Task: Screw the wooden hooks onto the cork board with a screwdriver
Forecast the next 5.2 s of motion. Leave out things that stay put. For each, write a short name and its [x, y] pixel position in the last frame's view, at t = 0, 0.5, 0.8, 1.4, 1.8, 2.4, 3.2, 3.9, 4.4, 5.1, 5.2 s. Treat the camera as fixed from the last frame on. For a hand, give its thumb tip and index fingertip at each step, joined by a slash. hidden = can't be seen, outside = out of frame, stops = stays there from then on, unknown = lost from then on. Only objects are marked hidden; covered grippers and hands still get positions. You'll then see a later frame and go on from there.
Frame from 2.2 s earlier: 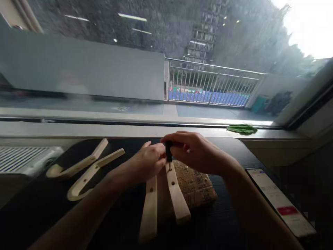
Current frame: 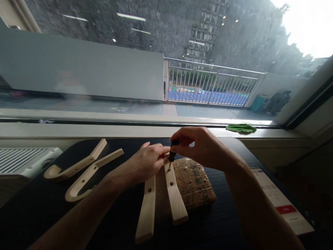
black and red screwdriver: [173, 152] [171, 152] [171, 154] [172, 152] [172, 151] [171, 152] [172, 151] [172, 153] [166, 156] [165, 156] [162, 158]
left hand: [166, 158]/[172, 162] [166, 158]/[169, 164] [167, 157]/[167, 165] [166, 156]/[169, 163] [166, 157]/[169, 163] [164, 158]/[166, 163] [166, 157]/[169, 163] [163, 167]/[173, 155] [161, 169]/[170, 159] [163, 169]/[169, 162] [163, 169]/[168, 164]
right hand: [176, 148]/[171, 144] [178, 147]/[164, 143] [177, 152]/[164, 145] [174, 149]/[167, 144] [172, 147]/[171, 142] [177, 148]/[163, 141] [172, 150]/[169, 144] [181, 150]/[173, 150] [175, 151]/[174, 155] [165, 154]/[173, 152] [162, 156]/[166, 154]

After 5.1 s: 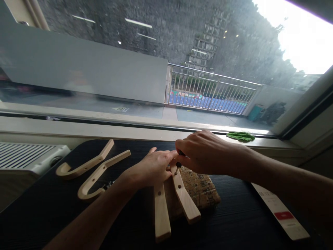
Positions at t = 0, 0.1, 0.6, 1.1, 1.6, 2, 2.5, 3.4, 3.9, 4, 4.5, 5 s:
black and red screwdriver: [180, 159] [177, 160] [177, 163] [179, 158] [178, 166] [179, 162] [180, 160] [180, 159] [182, 158] [180, 160] [180, 160] [183, 157]
left hand: [172, 172]/[177, 165] [172, 171]/[176, 166] [172, 172]/[173, 171] [172, 171]/[174, 169] [172, 171]/[174, 170] [171, 171]/[173, 172] [172, 172]/[177, 168] [172, 172]/[177, 167] [172, 173]/[179, 163] [172, 172]/[177, 165] [173, 173]/[178, 167] [173, 172]/[179, 161]
right hand: [180, 157]/[186, 156] [178, 159]/[180, 157] [178, 160]/[181, 163] [178, 151]/[182, 152] [174, 159]/[181, 159] [179, 150]/[183, 156] [180, 147]/[187, 153] [177, 155]/[181, 153] [181, 153]/[180, 151] [182, 158]/[178, 156] [180, 156]/[180, 156] [185, 150]/[183, 150]

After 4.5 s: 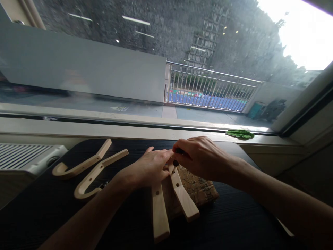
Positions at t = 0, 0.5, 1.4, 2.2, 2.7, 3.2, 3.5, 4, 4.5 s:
black and red screwdriver: [176, 158] [180, 155] [181, 157] [174, 156] [191, 150] stops
wooden hook: [181, 193] [181, 193] [181, 193] [181, 192] [183, 192] [184, 192] [185, 192] [187, 191] [184, 193]
left hand: [170, 171]/[175, 166] [170, 170]/[177, 160] [172, 171]/[178, 156] [169, 168]/[174, 165] unknown
right hand: [176, 155]/[177, 154] [182, 148]/[180, 148] [185, 155]/[187, 152] [178, 151]/[166, 148] [195, 149]/[183, 143] [193, 151]/[187, 149] [188, 147]/[192, 147] [193, 150]/[185, 152] [190, 147]/[191, 151]

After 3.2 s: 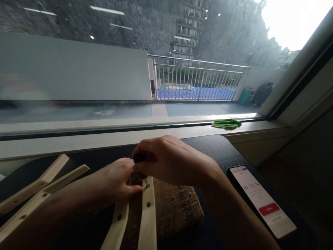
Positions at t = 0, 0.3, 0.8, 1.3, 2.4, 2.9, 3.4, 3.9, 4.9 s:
black and red screwdriver: [139, 163] [142, 162] [138, 165] [144, 163] [142, 163] [139, 164] [145, 162] [137, 171] [136, 173]
wooden hook: [148, 215] [149, 215] [149, 217] [150, 217] [150, 218] [149, 219] [147, 221] [145, 223] [133, 236]
right hand: [139, 167]/[136, 164] [133, 163]/[147, 158] [136, 167]/[132, 169] [135, 162]/[146, 163] [133, 164]/[142, 164] [141, 174]/[130, 172] [139, 162]/[145, 164] [138, 168]/[127, 167] [133, 174]/[131, 161]

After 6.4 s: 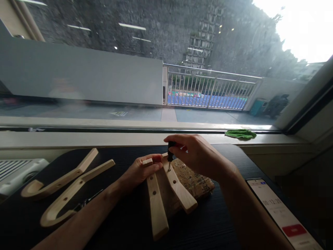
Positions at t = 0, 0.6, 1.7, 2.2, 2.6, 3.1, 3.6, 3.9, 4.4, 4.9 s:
wooden hook: [156, 199] [151, 185] stops
left hand: [163, 165]/[165, 158] [141, 164]/[143, 151] [173, 217]/[182, 202] [169, 217]/[182, 200] [171, 215]/[180, 201] [168, 214]/[179, 199] [170, 212]/[180, 203] [168, 214]/[179, 204] [170, 215]/[180, 200] [168, 214]/[181, 198]
right hand: [175, 148]/[164, 141] [172, 148]/[168, 142] [174, 149]/[167, 138] [173, 149]/[166, 141] [170, 150]/[169, 139] [172, 149]/[163, 142] [170, 145]/[169, 141] [175, 151]/[165, 142] [175, 149]/[171, 146] [174, 151]/[164, 143]

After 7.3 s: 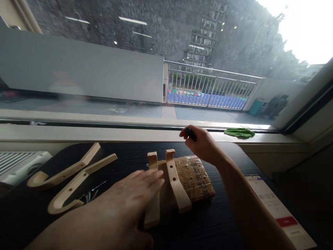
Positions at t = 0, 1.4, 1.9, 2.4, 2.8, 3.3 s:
black and red screwdriver: [190, 134] [186, 147] [191, 148] [172, 158] [161, 151] [162, 155]
cork board: [185, 181] [185, 181] [168, 165] [151, 149] [146, 149] [149, 147]
wooden hook: [176, 185] [176, 185] [164, 172] [152, 158] [146, 156] [150, 155]
wooden hook: [155, 197] [155, 197] [141, 180] [127, 164] [122, 160] [128, 162]
left hand: [140, 234]/[165, 180] [152, 167]/[151, 165] unknown
right hand: [188, 139]/[182, 137] [179, 144]/[181, 147] [185, 144]/[185, 147] [171, 163]/[166, 152] [159, 155]/[155, 145] [160, 157]/[154, 148]

